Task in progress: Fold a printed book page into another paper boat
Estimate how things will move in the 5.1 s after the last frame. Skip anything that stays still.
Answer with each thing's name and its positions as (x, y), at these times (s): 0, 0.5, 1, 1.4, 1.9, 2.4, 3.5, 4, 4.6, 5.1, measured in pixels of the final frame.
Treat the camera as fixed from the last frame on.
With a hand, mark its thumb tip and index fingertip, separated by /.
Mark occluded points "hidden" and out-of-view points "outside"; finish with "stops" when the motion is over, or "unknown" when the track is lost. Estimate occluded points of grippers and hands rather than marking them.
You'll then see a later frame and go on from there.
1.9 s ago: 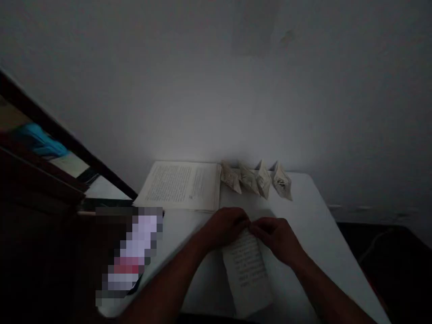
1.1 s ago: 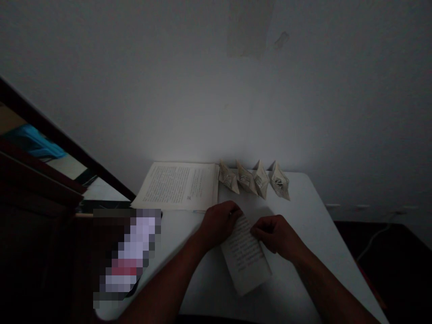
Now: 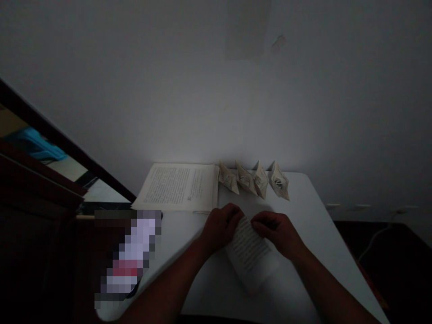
folded printed book page: (250, 253) (257, 245) (249, 234) (239, 218) (248, 218) (256, 221) (257, 224) (251, 210) (253, 219) (253, 221)
left hand: (241, 214)/(242, 218) (249, 223)/(249, 221) (237, 212)/(238, 211) (209, 195)/(211, 195) (221, 197)/(224, 199) (228, 211)/(230, 199) (234, 211)/(231, 210) (227, 204)/(225, 203) (232, 211)/(229, 208) (237, 216)/(235, 207)
right hand: (253, 225)/(252, 226) (254, 223)/(257, 227) (259, 222)/(263, 226) (270, 212)/(269, 218) (269, 211)/(267, 212) (272, 210)/(268, 207) (277, 204)/(271, 205) (272, 209)/(270, 208) (274, 214)/(273, 208) (241, 270)/(236, 237)

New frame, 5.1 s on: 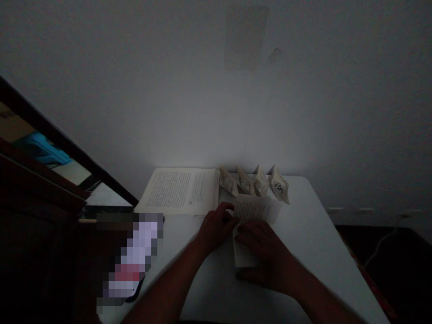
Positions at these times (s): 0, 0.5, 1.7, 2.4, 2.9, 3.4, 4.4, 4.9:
left hand: (238, 220)/(235, 210) (229, 226)/(232, 220) (229, 228)/(231, 221) (232, 237)/(235, 237) (231, 237)/(235, 231) (235, 228)/(233, 230) (255, 264)/(254, 237) (256, 264)/(254, 237)
right hand: (242, 275)/(236, 241) (250, 260)/(246, 259) (250, 263)/(251, 260) (251, 260)/(252, 260) (257, 240)/(264, 249) (261, 231)/(268, 244) (263, 229)/(267, 242) (264, 228)/(268, 241)

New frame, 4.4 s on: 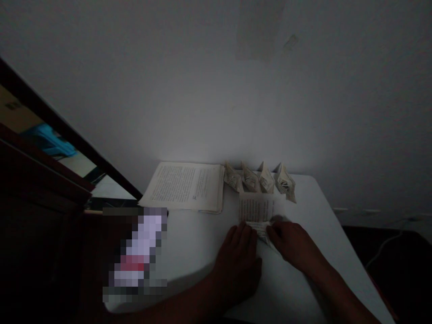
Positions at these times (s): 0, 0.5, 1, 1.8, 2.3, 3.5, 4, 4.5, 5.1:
left hand: (259, 260)/(258, 234) (260, 261)/(258, 234) (259, 261)/(257, 233) (261, 262)/(257, 233) (261, 261)/(255, 231) (254, 254)/(248, 228) (254, 254)/(247, 228) (254, 253)/(251, 231) (253, 254)/(254, 233)

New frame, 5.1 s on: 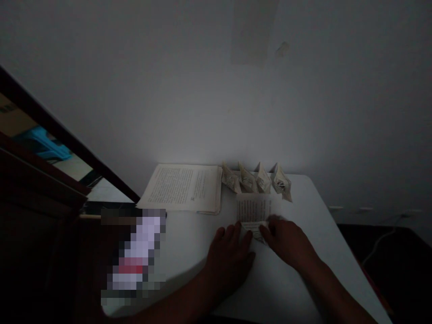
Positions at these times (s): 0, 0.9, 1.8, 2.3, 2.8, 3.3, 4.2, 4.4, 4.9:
folded printed book page: (256, 219) (258, 219) (257, 219) (259, 221) (259, 220) (257, 230) (259, 232) (262, 250) (259, 257)
left hand: (251, 253)/(252, 233) (253, 253)/(248, 230) (250, 252)/(253, 232) (251, 248)/(249, 231) (237, 229)/(237, 217) (234, 227)/(232, 205) (241, 228)/(243, 224) (238, 228)/(242, 225) (238, 246)/(240, 244)
right hand: (263, 226)/(269, 234) (267, 244)/(279, 250) (266, 248)/(255, 235) (279, 234)/(275, 225) (279, 220)/(280, 212) (279, 224)/(279, 222) (279, 227)/(271, 223) (285, 229)/(272, 228) (282, 250)/(267, 247)

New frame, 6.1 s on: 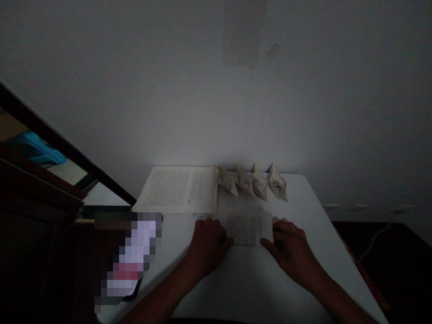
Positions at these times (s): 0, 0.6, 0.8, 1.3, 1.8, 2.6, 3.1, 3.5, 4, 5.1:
folded printed book page: (249, 230) (247, 229) (245, 230) (241, 227) (240, 227) (243, 229) (246, 229) (247, 231) (245, 229) (244, 227)
left hand: (231, 238)/(224, 243) (232, 240)/(224, 243) (232, 240)/(224, 243) (232, 241)/(224, 241) (232, 241)/(224, 241) (231, 242)/(224, 242) (231, 240)/(224, 242) (231, 240)/(224, 242) (231, 240)/(224, 242) (220, 233)/(217, 238)
right hand: (264, 241)/(270, 247) (264, 236)/(274, 236) (256, 236)/(264, 236) (237, 239)/(244, 239) (236, 241)/(244, 240) (249, 242)/(255, 242) (270, 242)/(276, 247) (273, 237)/(279, 243) (254, 243)/(260, 245) (255, 241)/(261, 243)

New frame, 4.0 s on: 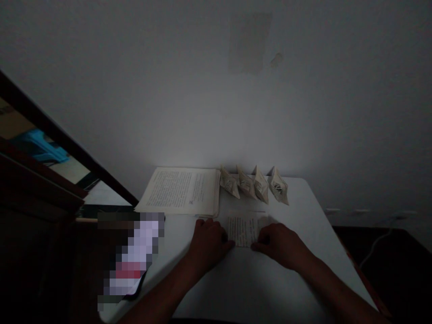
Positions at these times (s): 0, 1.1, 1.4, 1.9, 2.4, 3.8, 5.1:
left hand: (233, 242)/(225, 244) (222, 234)/(219, 239) (222, 235)/(219, 240) (227, 236)/(221, 241) (228, 236)/(221, 240) (228, 236)/(222, 240) (226, 233)/(221, 238)

